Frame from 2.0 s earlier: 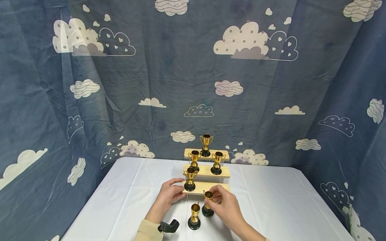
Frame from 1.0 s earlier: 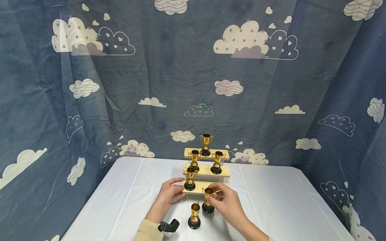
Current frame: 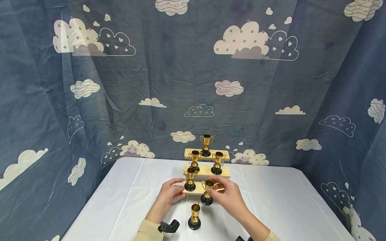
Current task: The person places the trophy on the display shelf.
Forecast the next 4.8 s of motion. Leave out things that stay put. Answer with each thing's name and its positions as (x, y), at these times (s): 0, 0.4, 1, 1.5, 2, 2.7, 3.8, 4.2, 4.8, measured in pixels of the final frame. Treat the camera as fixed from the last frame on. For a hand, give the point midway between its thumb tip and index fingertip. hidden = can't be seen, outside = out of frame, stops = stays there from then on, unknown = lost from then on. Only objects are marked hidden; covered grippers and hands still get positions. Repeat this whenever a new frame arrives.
small gold trophy with black base: (208, 192) (207, 189) (205, 185) (205, 182) stops
right hand: (213, 183) (211, 180) (210, 177) (209, 173) (209, 172) (210, 172) (210, 172) (211, 171) (212, 169)

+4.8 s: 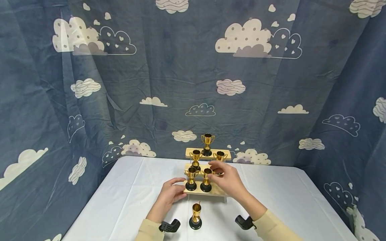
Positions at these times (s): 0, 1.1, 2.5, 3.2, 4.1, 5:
right hand: (213, 169) (219, 170) (206, 202) (201, 208) stops

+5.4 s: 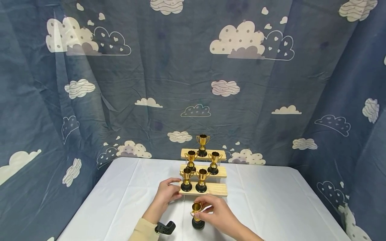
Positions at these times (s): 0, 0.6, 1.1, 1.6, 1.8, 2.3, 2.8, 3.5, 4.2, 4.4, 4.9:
small gold trophy with black base: (197, 216) (204, 211) (208, 207) (211, 204) (212, 202) (215, 196) (217, 191) (218, 185) (218, 182) stops
right hand: (199, 207) (206, 200) (210, 198) (214, 195) (216, 192) (219, 187) (221, 182) (223, 177) (223, 173) stops

